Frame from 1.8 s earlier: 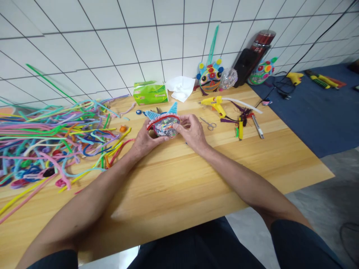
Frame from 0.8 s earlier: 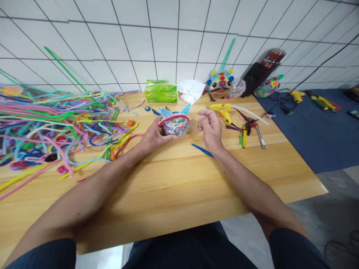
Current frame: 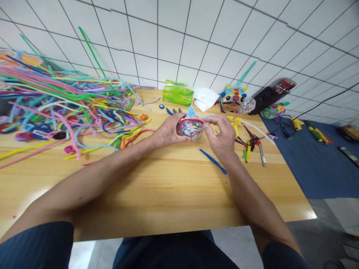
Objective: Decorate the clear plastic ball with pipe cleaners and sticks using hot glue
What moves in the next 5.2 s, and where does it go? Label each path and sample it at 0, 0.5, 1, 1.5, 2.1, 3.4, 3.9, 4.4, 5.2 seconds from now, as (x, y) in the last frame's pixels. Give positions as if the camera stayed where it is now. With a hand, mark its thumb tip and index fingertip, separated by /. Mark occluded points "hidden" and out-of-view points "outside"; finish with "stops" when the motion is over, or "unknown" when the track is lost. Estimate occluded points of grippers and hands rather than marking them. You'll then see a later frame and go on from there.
yellow hot glue gun: (235, 122) (235, 122) (235, 122) (235, 122) (235, 122) (235, 122) (235, 122) (230, 122) (214, 144)
left hand: (192, 140)/(189, 118) (189, 140)/(189, 118) (189, 141)/(192, 113) (189, 140)/(193, 121) (186, 125)/(185, 127) (188, 123)/(183, 125) (189, 131)/(185, 127) (194, 146)/(190, 121) (192, 143)/(190, 119)
right hand: (204, 123)/(201, 122) (201, 120)/(198, 123) (202, 123)/(197, 123) (200, 124)/(194, 124) (198, 124)/(192, 125) (197, 127)/(202, 116) (225, 137)/(234, 133) (227, 125)/(229, 126) (211, 150)/(209, 146)

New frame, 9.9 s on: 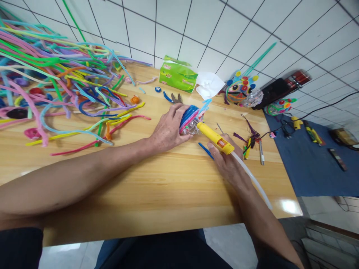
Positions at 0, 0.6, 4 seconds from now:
yellow hot glue gun: (216, 139) (216, 139) (223, 135)

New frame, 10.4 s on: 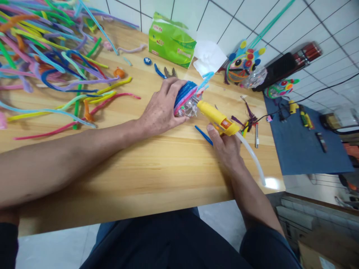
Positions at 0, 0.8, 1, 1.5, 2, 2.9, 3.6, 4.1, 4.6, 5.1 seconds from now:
yellow hot glue gun: (218, 119) (234, 96) stops
left hand: (188, 120)/(188, 84) (189, 117)/(182, 81) (188, 116)/(183, 81) (187, 119)/(184, 82) (186, 90)/(182, 92) (182, 96)/(181, 100) (184, 95)/(181, 99) (183, 96)/(175, 100) (184, 96)/(175, 98) (183, 94)/(176, 94)
right hand: (206, 126)/(207, 130) (230, 108)/(234, 108) (227, 122)/(229, 119) (199, 95)/(196, 89) (196, 99)/(191, 89) (196, 99)/(188, 89) (193, 98)/(179, 92) (192, 99)/(179, 94) (192, 99)/(180, 92) (193, 99)/(181, 91)

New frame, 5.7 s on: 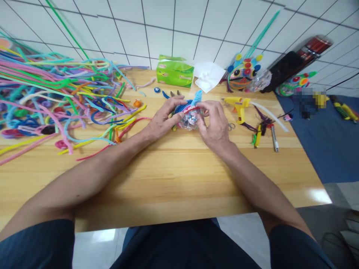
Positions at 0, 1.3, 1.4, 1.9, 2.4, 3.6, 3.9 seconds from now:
right hand: (198, 115)/(192, 103) (202, 118)/(188, 112) (202, 119)/(188, 112) (203, 118)/(188, 113) (203, 120)/(189, 113) (195, 119)/(189, 113) (211, 107)/(208, 110)

